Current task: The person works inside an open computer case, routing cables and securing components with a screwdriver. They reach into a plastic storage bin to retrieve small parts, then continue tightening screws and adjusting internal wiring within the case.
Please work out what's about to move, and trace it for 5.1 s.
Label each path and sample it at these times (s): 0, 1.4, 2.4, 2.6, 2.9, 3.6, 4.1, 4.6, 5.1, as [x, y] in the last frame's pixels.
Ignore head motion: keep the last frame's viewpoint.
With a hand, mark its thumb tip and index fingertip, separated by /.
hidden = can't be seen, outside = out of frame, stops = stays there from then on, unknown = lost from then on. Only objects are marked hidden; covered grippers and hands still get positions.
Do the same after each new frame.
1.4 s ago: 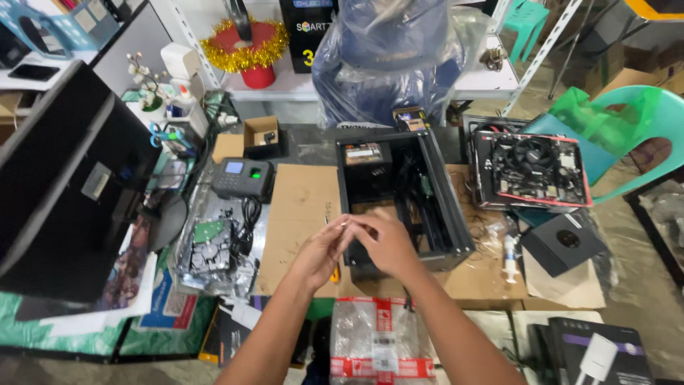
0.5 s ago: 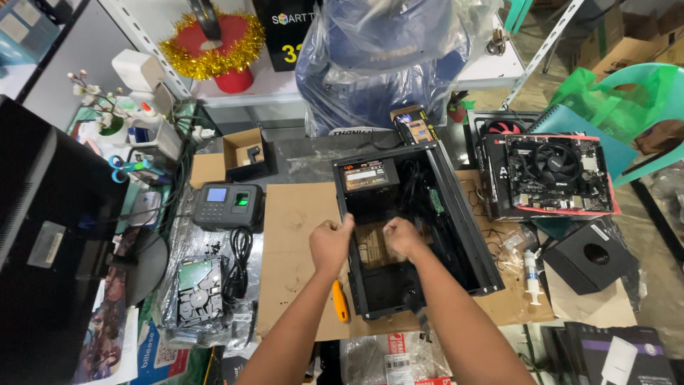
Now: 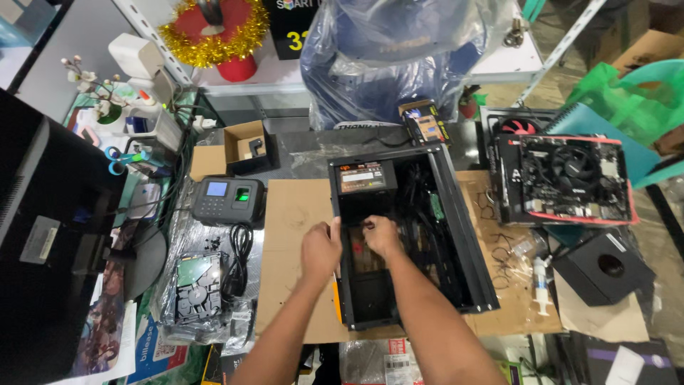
left hand: [339, 221]/[331, 237] [340, 244]/[343, 253] [341, 242]/[343, 252] [341, 243]/[343, 252] [342, 243]/[344, 252] [362, 204]/[371, 198] [396, 203]/[406, 192] [377, 207]/[389, 201] [401, 251]/[402, 251]
right hand: [364, 226]/[363, 219] [358, 226]/[356, 223] [355, 224]/[359, 222] [360, 225]/[361, 222] [357, 228]/[359, 224] [388, 197]/[384, 197] [403, 209]/[401, 201] [419, 196]/[422, 193] [434, 210]/[427, 202]

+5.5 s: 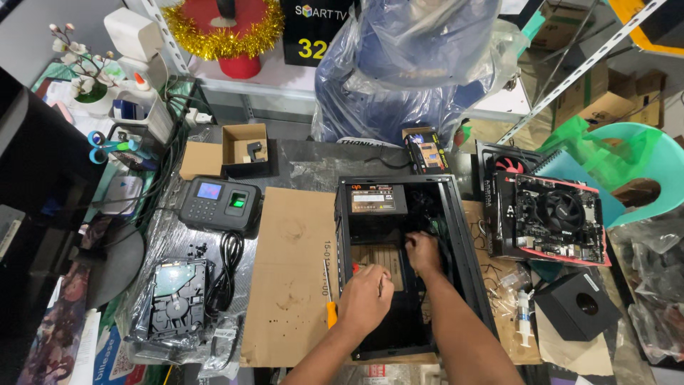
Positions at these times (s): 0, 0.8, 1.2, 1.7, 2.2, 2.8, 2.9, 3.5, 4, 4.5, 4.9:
left hand: [386, 279]/[385, 278] [379, 277]/[380, 277] [377, 275]/[377, 275] [374, 273]/[375, 274] [373, 273]/[374, 274] [374, 272]/[374, 274] [375, 272]/[374, 275] [373, 273]/[373, 274] [373, 271]/[372, 273] [372, 269]/[371, 272] [382, 245]/[389, 236]
right hand: [408, 240]/[407, 231] [404, 243]/[403, 234] [402, 238]/[399, 231] [397, 241]/[398, 233] [397, 243]/[396, 236] [401, 243]/[397, 231] [402, 241]/[397, 234] [400, 240]/[398, 240] [398, 243]/[396, 241] [395, 242]/[395, 230] [413, 233]/[409, 231]

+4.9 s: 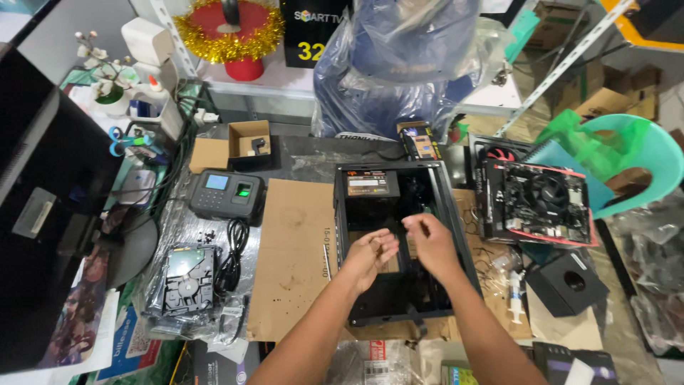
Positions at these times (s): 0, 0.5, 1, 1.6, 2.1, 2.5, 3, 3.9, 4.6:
left hand: [381, 237]/[388, 229] [400, 233]/[409, 211] [397, 238]/[409, 231] [407, 249]/[412, 260] [398, 247]/[402, 256] [393, 242]/[396, 251] [390, 236]/[394, 245] [405, 240]/[408, 249] [405, 251]/[407, 262]
right hand: [410, 224]/[407, 223] [403, 246]/[407, 240] [404, 263]/[403, 254] [439, 289]/[433, 289] [429, 294]/[425, 292] [425, 289]/[420, 287] [420, 286]/[420, 284] [437, 288]/[435, 291] [434, 302]/[434, 298]

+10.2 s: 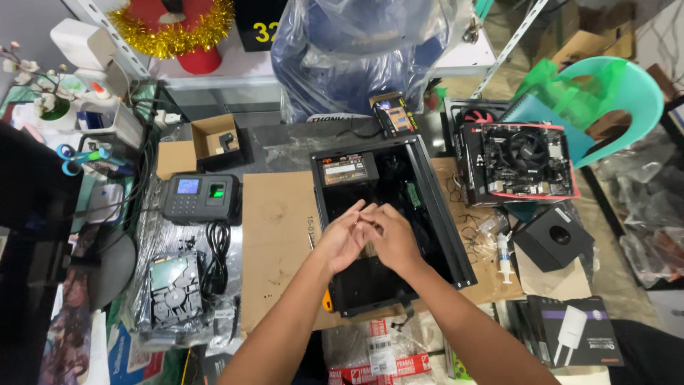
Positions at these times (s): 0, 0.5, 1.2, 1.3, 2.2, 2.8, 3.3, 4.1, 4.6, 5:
open black computer case: [390, 222] [390, 222] [390, 222] [390, 222] [349, 215] stops
left hand: [356, 213]/[363, 202] [315, 217]/[322, 200] [288, 244]/[297, 241] [292, 252]/[300, 246] [311, 238]/[301, 227] [312, 239]/[305, 229] stops
right hand: [363, 226]/[363, 215] [352, 207]/[355, 204] [326, 273]/[321, 268] [323, 274]/[318, 267] [310, 259]/[305, 251] [312, 257]/[307, 255] [315, 255]/[315, 255] [316, 257]/[317, 256] [317, 256]/[318, 255] [317, 253]/[311, 251]

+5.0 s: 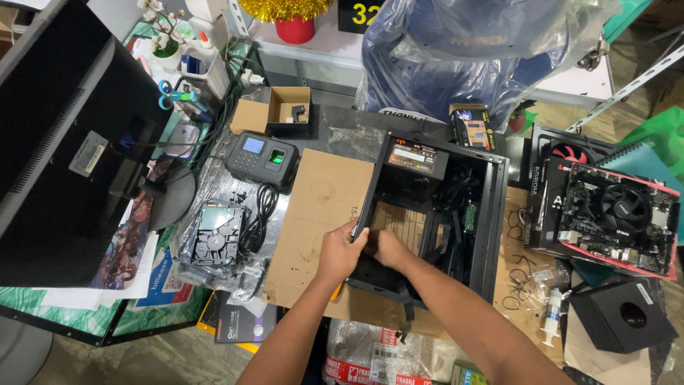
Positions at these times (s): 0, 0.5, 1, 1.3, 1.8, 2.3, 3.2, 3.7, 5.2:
open black computer case: [427, 219] [429, 221] [429, 221] [429, 221] [429, 221] [429, 223] [463, 252] stops
flat black power cable: [407, 303] [407, 303] [407, 303] [407, 303] [407, 303] [407, 303] [528, 342] [518, 307] hidden
left hand: [366, 230]/[363, 216] [367, 231]/[363, 218] [366, 231]/[361, 217] [365, 231]/[361, 218] [366, 231]/[361, 218] [371, 226]/[367, 221] [425, 244]/[438, 242] [479, 303]/[489, 296] [473, 279]/[481, 274]
right hand: [362, 246]/[357, 242] [366, 249]/[364, 244] [358, 246]/[359, 246] [359, 250]/[356, 249] [359, 247]/[360, 248] [370, 242]/[373, 245] [575, 329]/[569, 309] [506, 355]/[526, 335] [500, 355]/[495, 359]

